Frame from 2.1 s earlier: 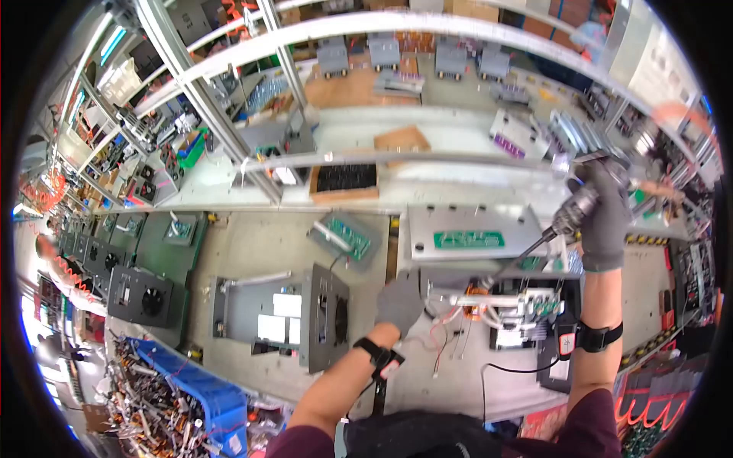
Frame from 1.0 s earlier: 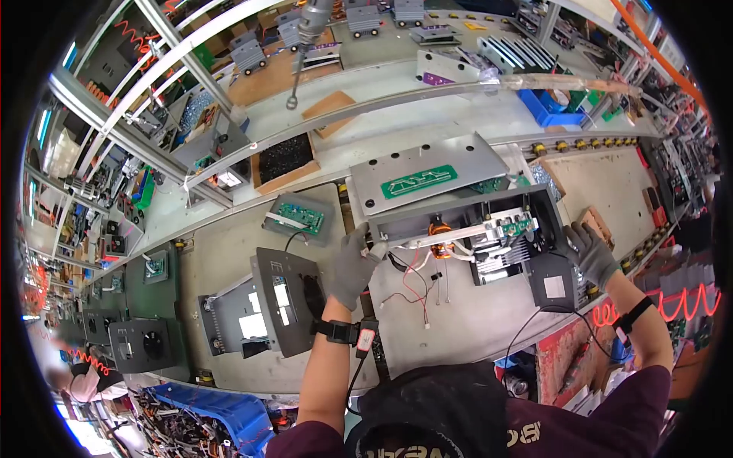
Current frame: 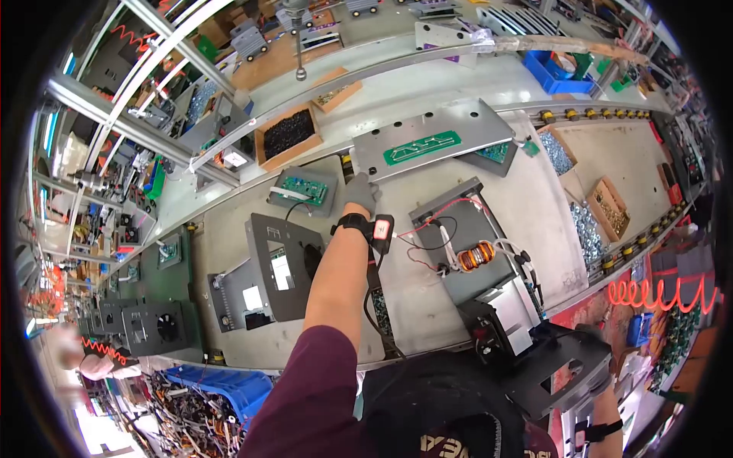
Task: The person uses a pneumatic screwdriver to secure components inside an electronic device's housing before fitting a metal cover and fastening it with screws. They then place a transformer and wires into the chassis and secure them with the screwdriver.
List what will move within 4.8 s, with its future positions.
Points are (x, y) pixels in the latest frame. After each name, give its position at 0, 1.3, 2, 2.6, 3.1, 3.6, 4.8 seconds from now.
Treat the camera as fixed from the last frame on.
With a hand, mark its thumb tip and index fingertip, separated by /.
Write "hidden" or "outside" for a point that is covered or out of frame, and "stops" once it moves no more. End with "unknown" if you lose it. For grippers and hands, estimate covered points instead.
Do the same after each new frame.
dark grey chassis with transformer and wiring: (498, 292) (468, 350) stops
silver metal plate with green circuit board: (429, 141) (467, 164) (416, 224) (417, 239) (408, 223) (419, 225) (428, 225)
black cable with small connector: hidden hidden hidden (569, 346) (586, 328) (542, 334) (513, 334)
left hand: (373, 179)/(371, 178) (447, 366)/(458, 331) (424, 305)/(413, 265) (406, 304)/(408, 262) (394, 297)/(397, 255) (411, 287)/(415, 252) (417, 272)/(424, 248)
right hand: (569, 354)/(576, 335) (566, 177)/(541, 161) (481, 197)/(464, 189) (562, 347)/(544, 343) (551, 264)/(538, 264) (500, 298)/(491, 278) (486, 316)/(478, 311)

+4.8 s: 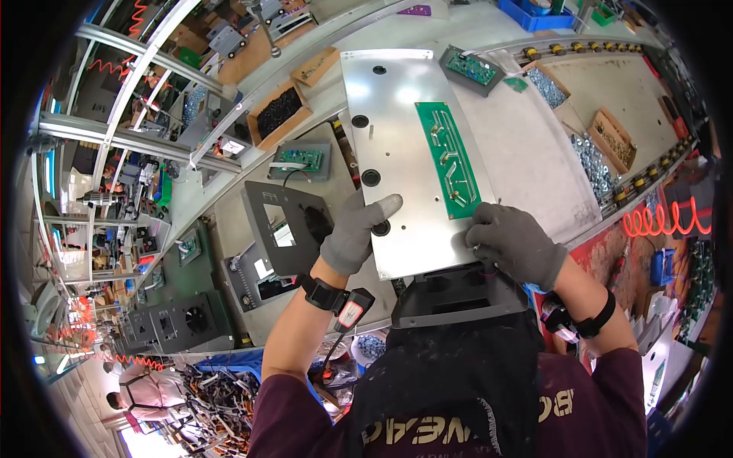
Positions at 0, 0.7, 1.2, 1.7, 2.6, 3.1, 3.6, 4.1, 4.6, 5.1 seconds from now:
silver metal plate with green circuit board: (418, 166) (437, 195) (443, 196) (458, 188) (472, 178) (471, 181) (472, 187) stops
red pneumatic screwdriver: hidden hidden hidden hidden hidden hidden (612, 283) (610, 290) (533, 355) (500, 362)
black cable with small connector: (490, 235) (524, 247) (565, 223) stops
grey-green conveyor pallet: (269, 229) (269, 229) (269, 229) (269, 229) (278, 271) (279, 260) stops
left hand: (396, 199)/(404, 179) (419, 233)/(424, 222) (415, 252)/(394, 252) (442, 276)/(435, 259) (352, 282)/(334, 258) (361, 273)/(360, 263) (351, 274)/(349, 264) (365, 304)/(374, 302) (446, 325)/(454, 317) (426, 328)/(443, 326)
right hand: (481, 241)/(470, 236) (514, 198)/(512, 192) (487, 191)/(484, 177) (499, 193)/(494, 181) (523, 197)/(515, 176) (557, 172)/(554, 159) (622, 290)/(622, 278) (609, 288)/(606, 286) (529, 380)/(530, 338) (488, 387)/(497, 342)

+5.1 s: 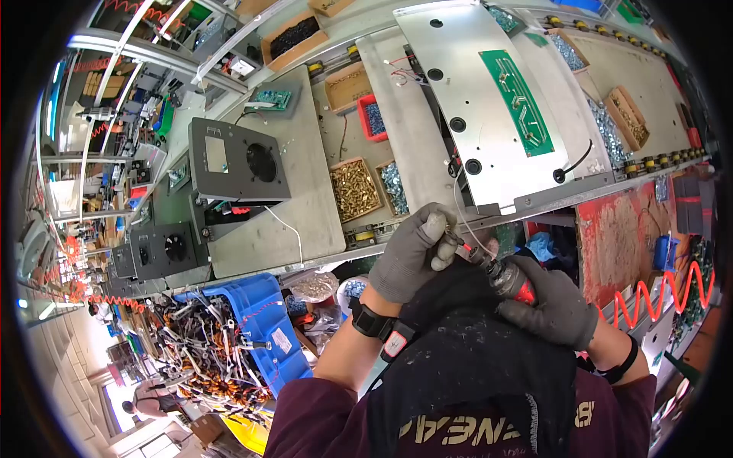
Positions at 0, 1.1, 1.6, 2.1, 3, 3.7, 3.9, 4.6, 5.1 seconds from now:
dark grey chassis with transformer and wiring: (538, 199) (538, 199) (538, 199) (538, 199) (538, 199) (538, 199) (523, 195) (535, 195) (532, 194)
silver metal plate with green circuit board: (487, 105) (490, 110) (491, 106) (493, 105) (493, 105) (493, 105) (479, 84) (489, 82) (481, 77)
red pneumatic screwdriver: (515, 283) (509, 289) (501, 281) (507, 302) (536, 318) (580, 258) (575, 266) (578, 262) (584, 251)
left hand: (434, 213)/(453, 222) (479, 189)/(466, 208) (480, 189)/(466, 206) (479, 234)/(481, 246) (547, 250)/(539, 258) (537, 153)/(533, 135) (555, 174)/(571, 161) (563, 176)/(572, 164) (560, 170)/(570, 162)
right hand: (503, 311)/(514, 256) (492, 316)/(512, 278) (489, 296)/(507, 271) (496, 319)/(513, 291) (536, 327)/(540, 309) (574, 273)/(584, 249) (569, 282)/(580, 259) (576, 277)/(586, 259) (582, 262)/(598, 245)

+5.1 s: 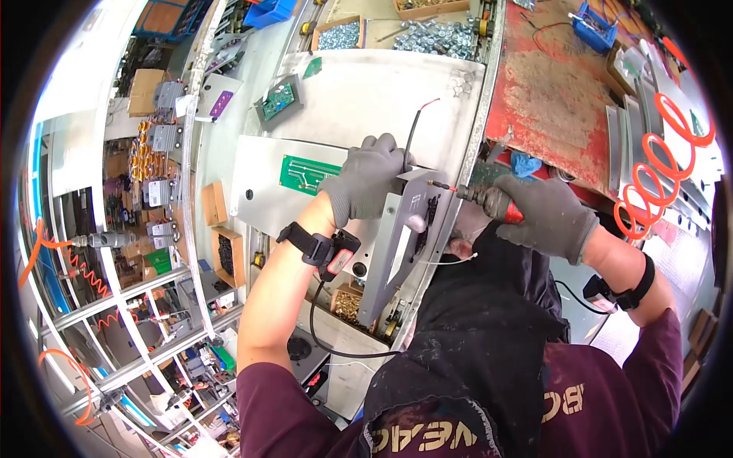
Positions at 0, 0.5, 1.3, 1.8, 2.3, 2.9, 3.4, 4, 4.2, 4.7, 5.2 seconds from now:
silver metal plate with green circuit board: (300, 197) (321, 199) (321, 199) (321, 199) (321, 199) (321, 199) (321, 199) (318, 209) (323, 210) (317, 213) (310, 217)
red pneumatic screwdriver: (502, 206) (550, 129) (571, 109) outside (173, 252) (181, 298) (182, 299) (195, 277) (203, 272) (224, 276) (216, 261)
left hand: (403, 187)/(405, 163) (278, 265)/(277, 251) (320, 274)/(319, 267) (319, 261)/(320, 257) (277, 288)/(277, 274) (264, 272)/(269, 255) (283, 271)/(293, 258) (309, 252)/(326, 250) (319, 255)/(335, 251) (315, 251)/(330, 251) (311, 251)/(322, 253)
right hand: (500, 230)/(507, 185) (547, 139)/(545, 128) (548, 88)/(555, 73) outside (165, 261)/(153, 233) (185, 307)/(173, 284) (195, 312)/(178, 289) (200, 284)/(185, 266) (217, 280)/(197, 267) (248, 293)/(228, 278) (237, 278)/(221, 261)

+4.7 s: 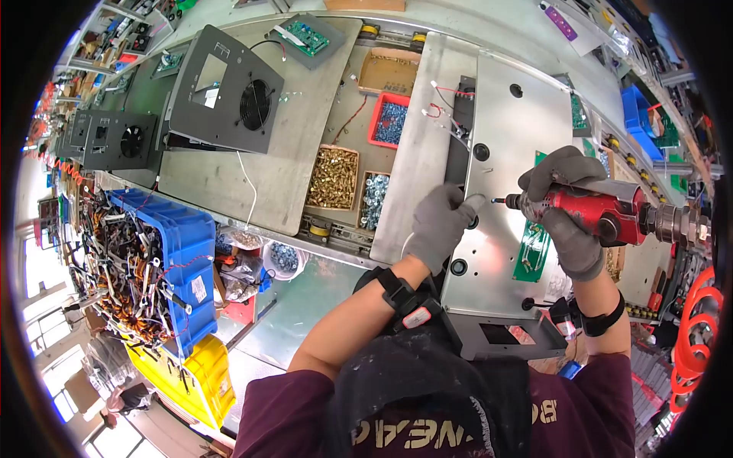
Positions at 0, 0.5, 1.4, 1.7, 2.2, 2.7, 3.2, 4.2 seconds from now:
silver metal plate with green circuit board: (511, 195) (513, 195) (523, 189) stops
red pneumatic screwdriver: (590, 213) (602, 194) (596, 179) (593, 179) (586, 192) (610, 202) (633, 233) (568, 276)
left hand: (480, 200)/(467, 207) (484, 200)/(468, 200) (487, 177)/(479, 181) (486, 176)/(477, 181) (486, 177)/(478, 180) (451, 156)/(460, 155) (486, 165)/(499, 196) (447, 196)/(436, 233)
right hand: (539, 212)/(557, 167) (561, 197)/(576, 157) (562, 189)/(575, 151) (548, 189)/(565, 159) (541, 195)/(556, 175) (573, 227)/(590, 166) (625, 256)/(641, 178) (533, 297)/(540, 268)

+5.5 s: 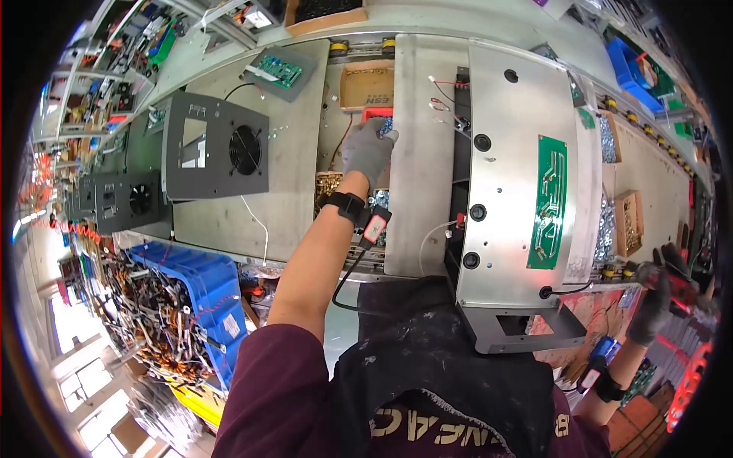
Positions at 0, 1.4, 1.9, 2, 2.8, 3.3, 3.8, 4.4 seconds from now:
thin white wire: (425, 240) hidden (468, 224) (519, 197) (536, 171) (504, 202) (505, 211) (502, 223)
red and black wire with white connector: (444, 88) (444, 88) (444, 88) (444, 88) (464, 37) hidden hidden hidden
left hand: (383, 128)/(372, 121) (478, 220)/(483, 214) (423, 172)/(439, 169) (419, 106)/(431, 103) (442, 36)/(455, 33) (504, 86)/(501, 75) (512, 96)/(525, 93) (508, 88)/(520, 86)
right hand: (663, 273)/(671, 249) (625, 233)/(624, 209) (504, 199)/(495, 196) (547, 153)/(548, 139) (577, 78)/(580, 70) (563, 67)/(565, 58) (550, 74)/(552, 60) (526, 84)/(531, 72)

